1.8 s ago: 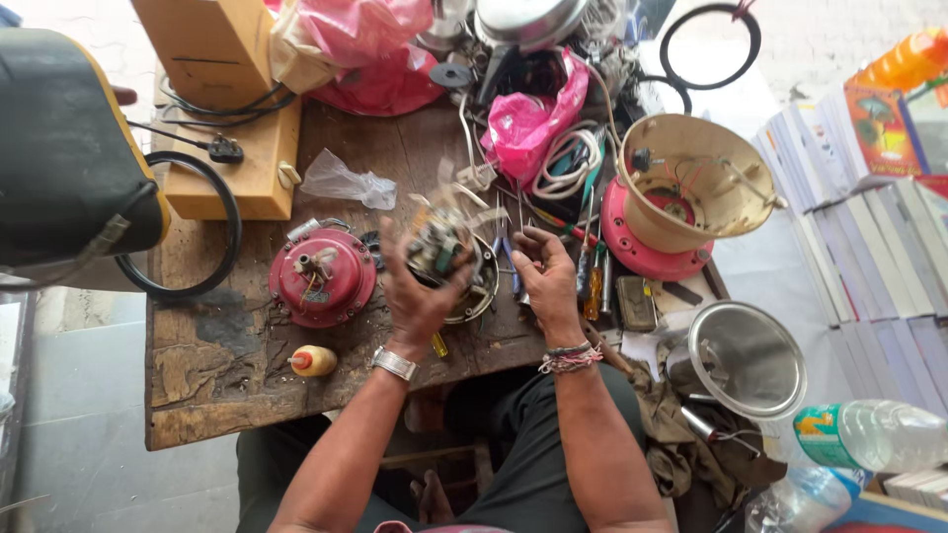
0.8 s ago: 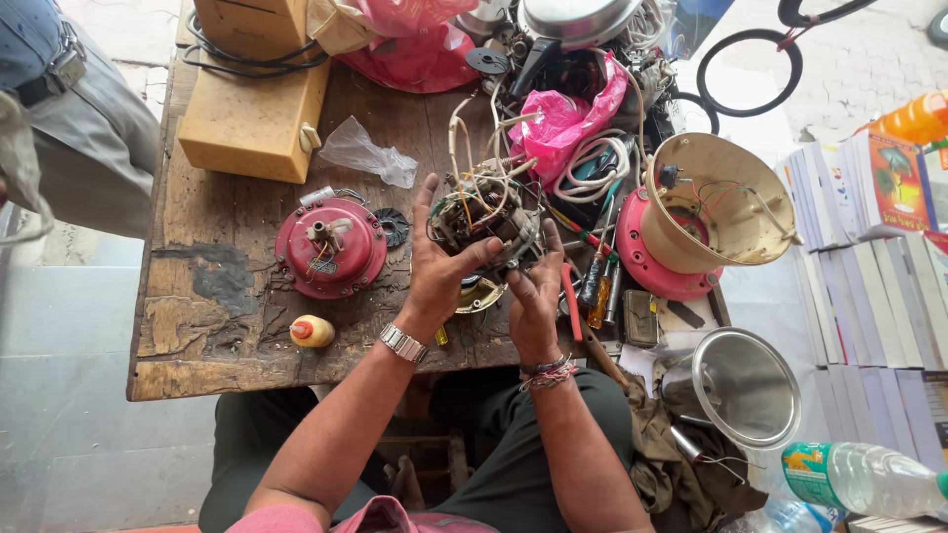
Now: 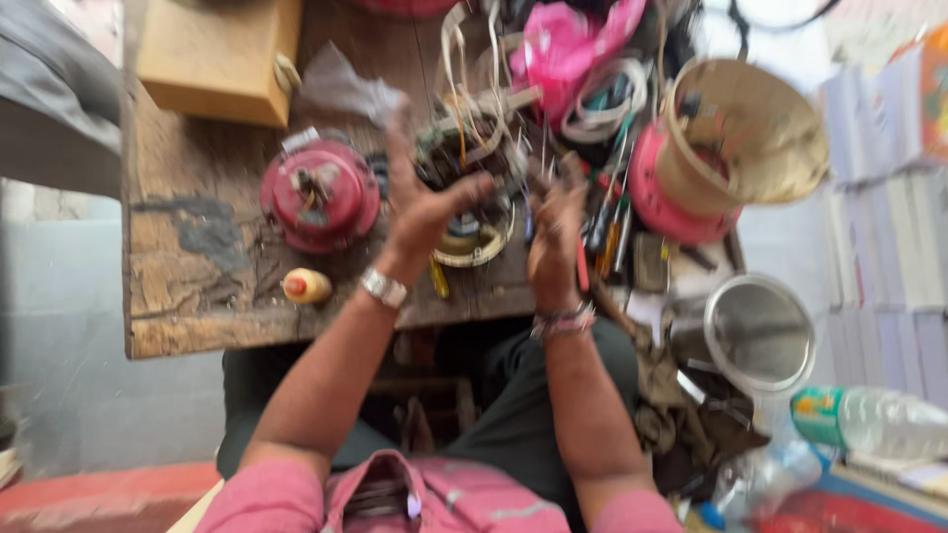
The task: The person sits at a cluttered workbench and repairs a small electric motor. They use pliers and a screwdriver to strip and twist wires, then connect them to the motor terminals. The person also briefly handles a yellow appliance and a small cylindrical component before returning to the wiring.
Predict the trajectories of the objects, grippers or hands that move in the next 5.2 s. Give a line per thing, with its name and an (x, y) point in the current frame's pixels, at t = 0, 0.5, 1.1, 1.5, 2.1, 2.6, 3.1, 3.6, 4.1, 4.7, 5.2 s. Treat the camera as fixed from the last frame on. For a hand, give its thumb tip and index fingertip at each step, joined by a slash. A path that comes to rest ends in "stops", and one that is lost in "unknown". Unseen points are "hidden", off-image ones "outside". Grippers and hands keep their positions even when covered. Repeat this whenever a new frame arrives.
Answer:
electric motor with loose wires: (464, 154) (456, 188) (409, 150) (407, 150) (386, 146) (299, 121) (287, 133) (322, 148) (330, 147) (474, 168) (477, 201)
left hand: (489, 187)/(399, 96) (481, 218)/(400, 141) (449, 175)/(331, 118) (446, 174)/(325, 115) (425, 167)/(299, 120) (345, 150)/(171, 114) (337, 167)/(160, 137) (371, 179)/(211, 143) (379, 177)/(225, 145) (510, 197)/(407, 116) (505, 230)/(428, 152)
right hand: (552, 204)/(569, 154) (563, 194)/(606, 162) (474, 247)/(470, 237) (473, 235)/(479, 233) (451, 249)/(469, 228) (469, 239)/(477, 217) (490, 231)/(498, 188) (500, 224)/(499, 205) (504, 201)/(510, 195) (573, 172)/(578, 154) (573, 173)/(580, 153)

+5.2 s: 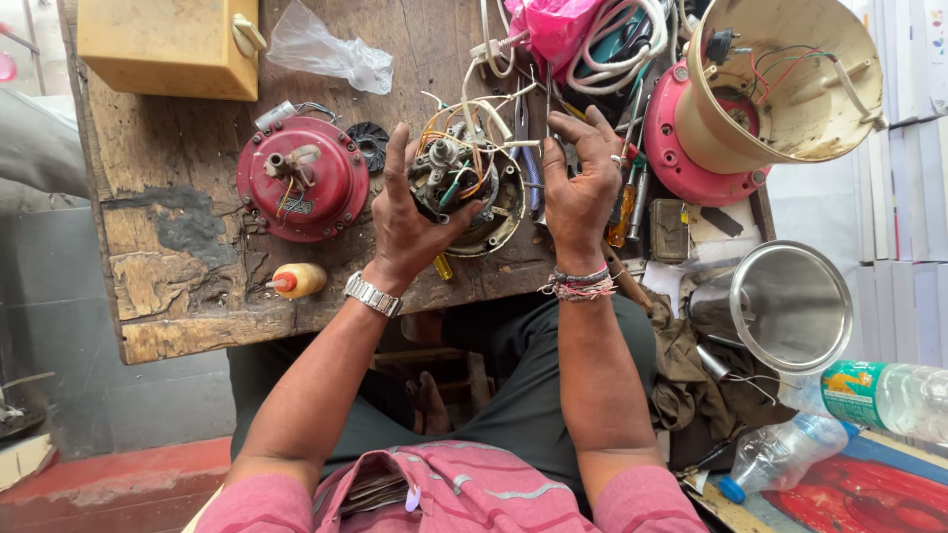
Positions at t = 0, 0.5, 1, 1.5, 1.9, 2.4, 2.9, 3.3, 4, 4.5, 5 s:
electric motor with loose wires: (449, 175) (468, 184) (463, 183) (462, 173) (469, 187) (469, 187) (474, 176) (479, 178) stops
red-handled pliers: (554, 196) (554, 196) (554, 196) (554, 196) (554, 196) (566, 182) (613, 197) (533, 196) (535, 196) (536, 196) (529, 208)
left hand: (480, 203)/(395, 125) (484, 213)/(428, 139) (484, 217)/(427, 143) (483, 216)/(422, 124) (468, 163)/(448, 149) (470, 168)/(457, 147) (503, 200)/(455, 123) (503, 195)/(465, 126) (503, 205)/(466, 137) (500, 206)/(463, 137) (510, 214)/(455, 131)
right hand: (546, 141)/(553, 120) (554, 141)/(561, 117) (568, 135)/(573, 112) (577, 132)/(586, 112) (600, 140)/(611, 122) (538, 214)/(567, 180) (593, 219)/(609, 197) (573, 227)/(565, 196) (584, 237)/(562, 195) (582, 234)/(559, 193) (567, 272)/(552, 215)

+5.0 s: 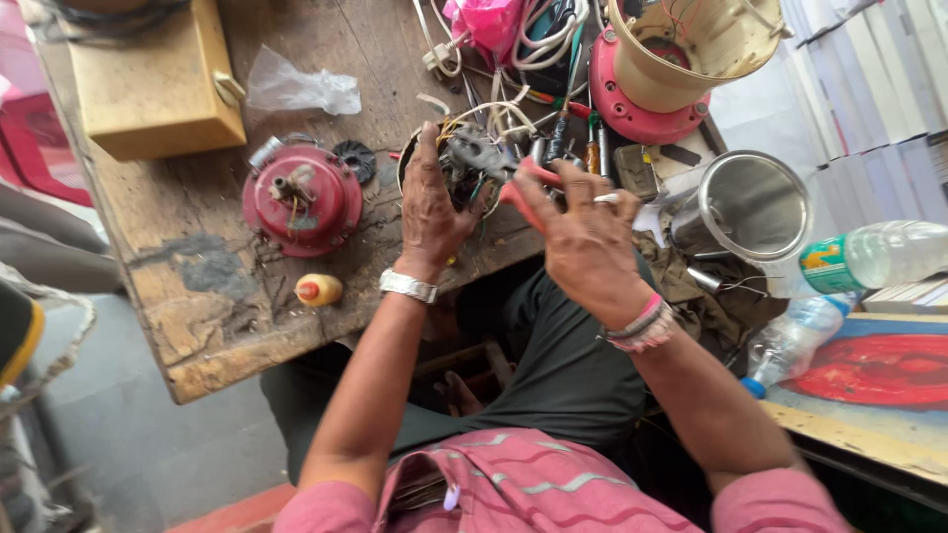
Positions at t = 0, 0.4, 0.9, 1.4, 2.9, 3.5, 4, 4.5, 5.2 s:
electric motor with loose wires: (458, 167) (438, 170) stops
red-handled pliers: (510, 172) (600, 102) (571, 128) stops
black and yellow mixer base: (15, 333) (15, 333) outside outside (131, 362) (183, 343) (211, 341) (128, 291) outside
pink and white printed shopping bag: (33, 118) (33, 118) (33, 118) (33, 118) (33, 118) (33, 118) (33, 118) (33, 118) outside
left hand: (495, 190)/(423, 122) (116, 323)/(0, 366) outside outside outside (126, 399)/(60, 393) (201, 430)/(224, 377) (130, 391)/(79, 386) (186, 349)/(176, 336)
right hand: (563, 228)/(534, 176) (621, 155)/(619, 124) (285, 215)/(258, 122) (51, 279)/(32, 236) (270, 310)/(229, 355) (337, 363)/(298, 294) (260, 363)/(205, 373) (121, 343)/outside outside

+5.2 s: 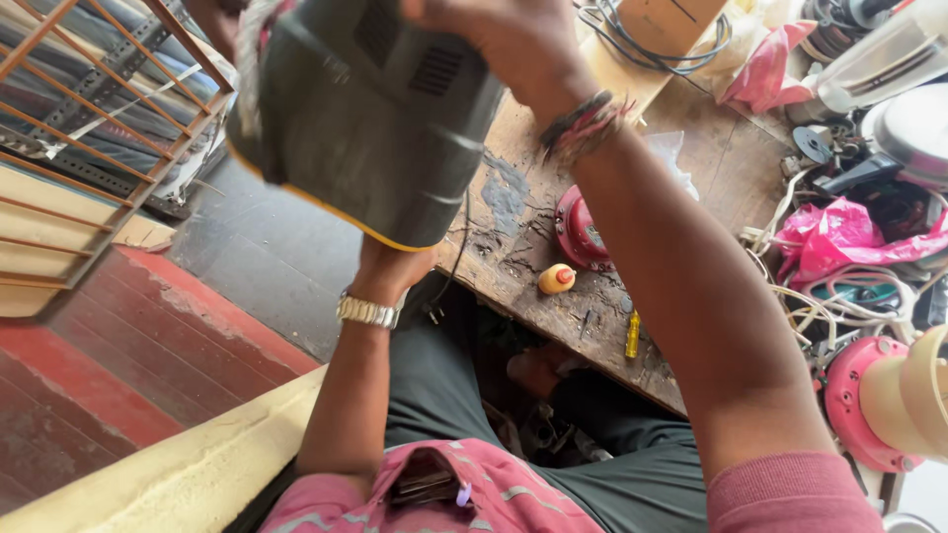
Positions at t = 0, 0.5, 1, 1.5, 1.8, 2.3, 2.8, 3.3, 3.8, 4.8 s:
black and yellow mixer base: (370, 118) (393, 124) hidden hidden hidden hidden hidden hidden hidden hidden
pink and white printed shopping bag: (324, 159) (297, 167) (367, 146) (316, 141) (373, 144) (354, 170) outside stops
small oil bottle with red cap: (557, 278) (557, 278) (557, 278) (557, 278) (557, 278) (557, 278) (557, 278) (539, 254) stops
left hand: (433, 226)/(436, 213) (411, 250)/(416, 246) (397, 199)/(397, 182) (346, 184)/(340, 144) (421, 229)/(407, 229) (312, 148)/(315, 129) (528, 307)/(516, 252) (536, 261)/(523, 234) (545, 269)/(527, 211) (380, 192)/(378, 177)
right hand: (421, 6)/outside (420, 28)/(441, 27) (408, 156)/(403, 130) (495, 171)/(487, 187) (358, 120)/(377, 127) (508, 375)/(506, 359) (527, 405)/(528, 395) (681, 346)/(662, 328) (835, 296)/(776, 278) (590, 339)/(593, 320)

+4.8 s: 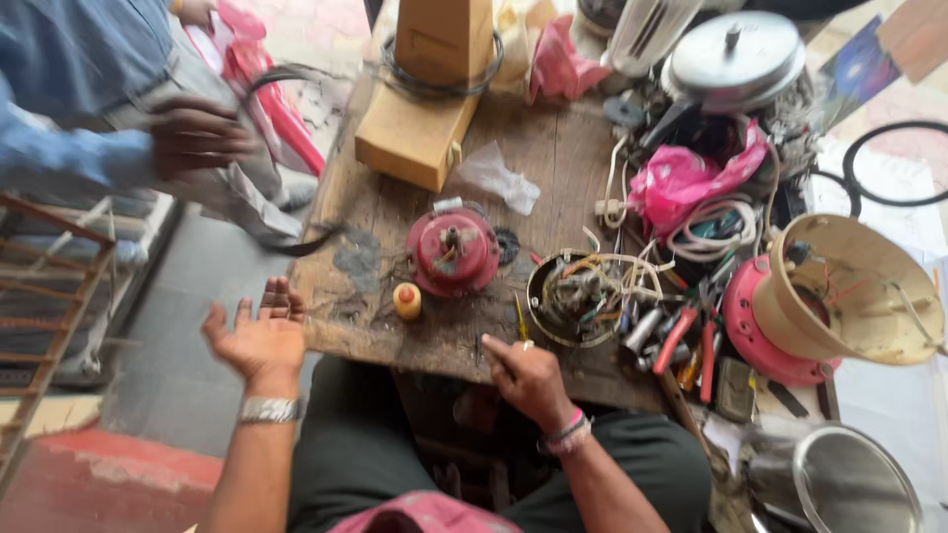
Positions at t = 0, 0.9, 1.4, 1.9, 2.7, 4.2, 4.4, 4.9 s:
black rubber gasket ring: (289, 160) (289, 160) (484, 235) (753, 92) hidden hidden hidden hidden
round pink fan motor: (452, 252) (452, 252) (452, 252) (452, 252) (452, 252) (471, 204) (465, 208) (469, 198)
left hand: (237, 293)/(243, 279) (401, 222)/(387, 223) (449, 205)/(448, 203) (677, 32)/(669, 29) (499, 266)/(500, 254) (444, 178)/(447, 186) (465, 179)/(437, 182) (442, 183)/(441, 190)
right hand: (490, 358)/(483, 339) (466, 383)/(461, 362) (466, 387)/(460, 369) (460, 393)/(456, 375) (470, 385)/(466, 371) (494, 376)/(490, 360) stops

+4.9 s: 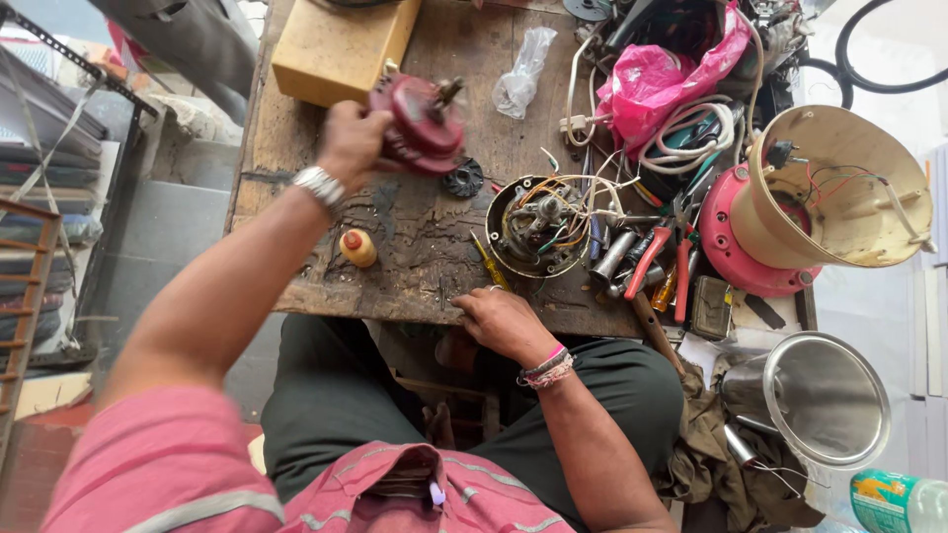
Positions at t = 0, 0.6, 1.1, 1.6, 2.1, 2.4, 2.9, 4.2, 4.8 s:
round pink fan motor: (416, 124) (318, 183) (366, 177) stops
small black plastic impeller: (462, 178) (462, 178) (467, 181) (548, 109) (564, 86) stops
folded banknotes: hidden hidden hidden (281, 183) (281, 183) (288, 182) (340, 191) (481, 289) (480, 340)
left hand: (385, 110)/(387, 118) (278, 189)/(290, 189) (443, 192)/(449, 179) (516, 157)/(529, 114) (315, 285)/(316, 290) (305, 174)/(239, 170) (314, 224)/(307, 206) (453, 290)/(474, 276) (389, 462)/(456, 423)
right hand: (463, 321)/(456, 303) (459, 331)/(453, 314) (452, 329)/(443, 312) (456, 326)/(449, 312) (459, 326)/(454, 312) (459, 326)/(457, 315) (447, 323)/(451, 282) (521, 273)/(487, 275) (502, 339)/(485, 323)

